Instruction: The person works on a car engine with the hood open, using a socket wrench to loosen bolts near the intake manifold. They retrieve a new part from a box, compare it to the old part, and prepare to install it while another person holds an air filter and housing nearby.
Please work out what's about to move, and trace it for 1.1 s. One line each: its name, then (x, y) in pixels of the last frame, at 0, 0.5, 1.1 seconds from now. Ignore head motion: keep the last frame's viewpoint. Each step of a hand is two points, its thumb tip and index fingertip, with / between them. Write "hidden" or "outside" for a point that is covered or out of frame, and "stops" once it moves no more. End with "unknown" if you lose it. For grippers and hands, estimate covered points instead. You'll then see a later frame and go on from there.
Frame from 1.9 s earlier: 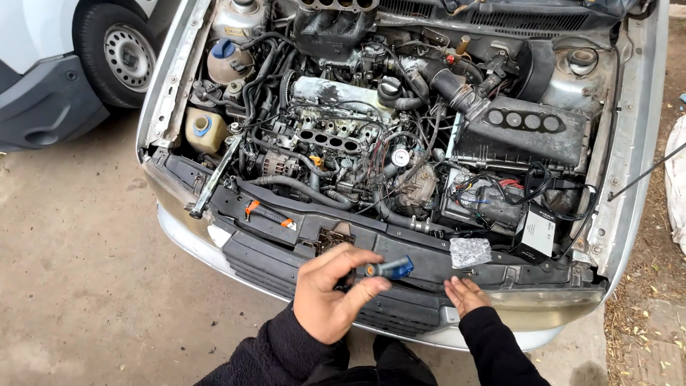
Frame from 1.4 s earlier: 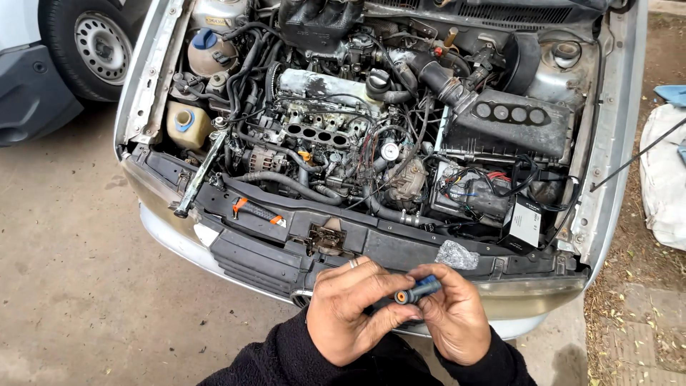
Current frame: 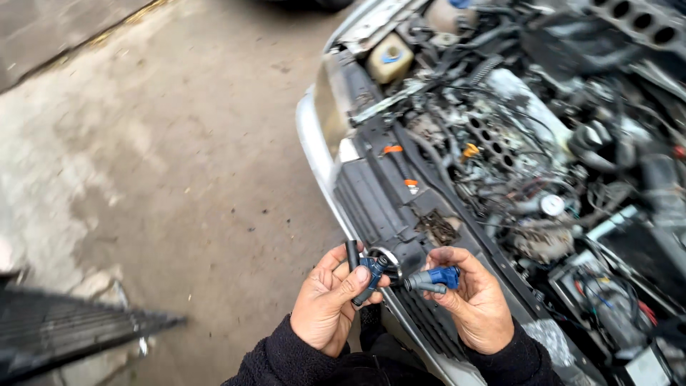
blue and grey fuel injector: (433, 280) (267, 303) outside
blue and grey fuel injector: (370, 279) (200, 354) outside
dark cylindrical socket: (353, 255) (170, 343) outside
left hand: (362, 270)/(363, 244) (167, 361)/(181, 324) outside
right hand: (435, 292)/(435, 261) (269, 306)/(264, 290) outside

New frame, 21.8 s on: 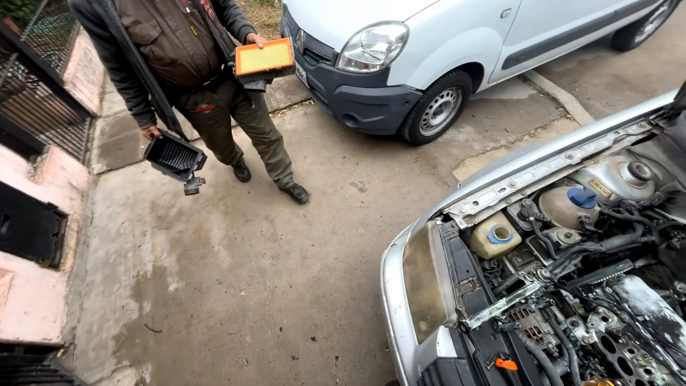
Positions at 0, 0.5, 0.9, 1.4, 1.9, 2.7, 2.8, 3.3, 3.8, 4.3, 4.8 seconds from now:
dark cylindrical socket: hidden hidden hidden outside outside outside outside (447, 370) (430, 345) (417, 324) outside

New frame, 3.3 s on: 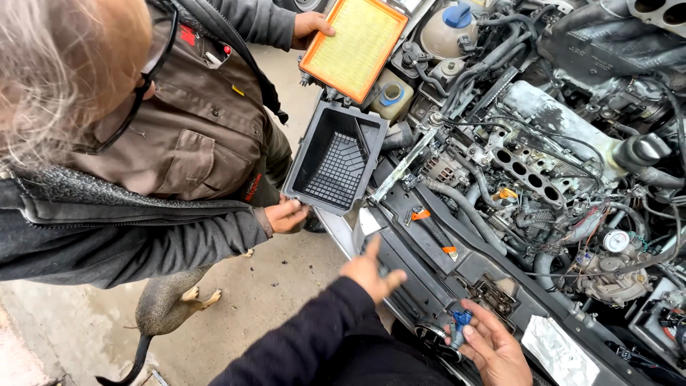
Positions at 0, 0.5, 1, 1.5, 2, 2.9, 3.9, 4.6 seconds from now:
blue and grey fuel injector: (459, 326) (463, 330) (463, 331) (467, 332) (478, 330) (508, 235) (587, 250) (587, 250)
dark cylindrical socket: (397, 295) (374, 270) (355, 250) (433, 324) (429, 320) hidden hidden hidden
metal fuel rail: (405, 164) (405, 164) (405, 164) (405, 164) (405, 164) (405, 164) (451, 146) (472, 167)
left hand: (404, 275)/(375, 235) (382, 241)/(356, 215) (373, 260)/(357, 241) (455, 338)/(450, 329) (452, 336)/(447, 330) (464, 242)/(453, 239) (421, 180)/(404, 161) (457, 198)/(440, 191)
right hand: (468, 329)/(463, 304) (473, 333)/(468, 309) (469, 333)/(465, 307) (465, 335)/(466, 312) (460, 338)/(462, 313) (493, 339)/(488, 327) (507, 296)/(499, 285) (491, 285)/(483, 276)

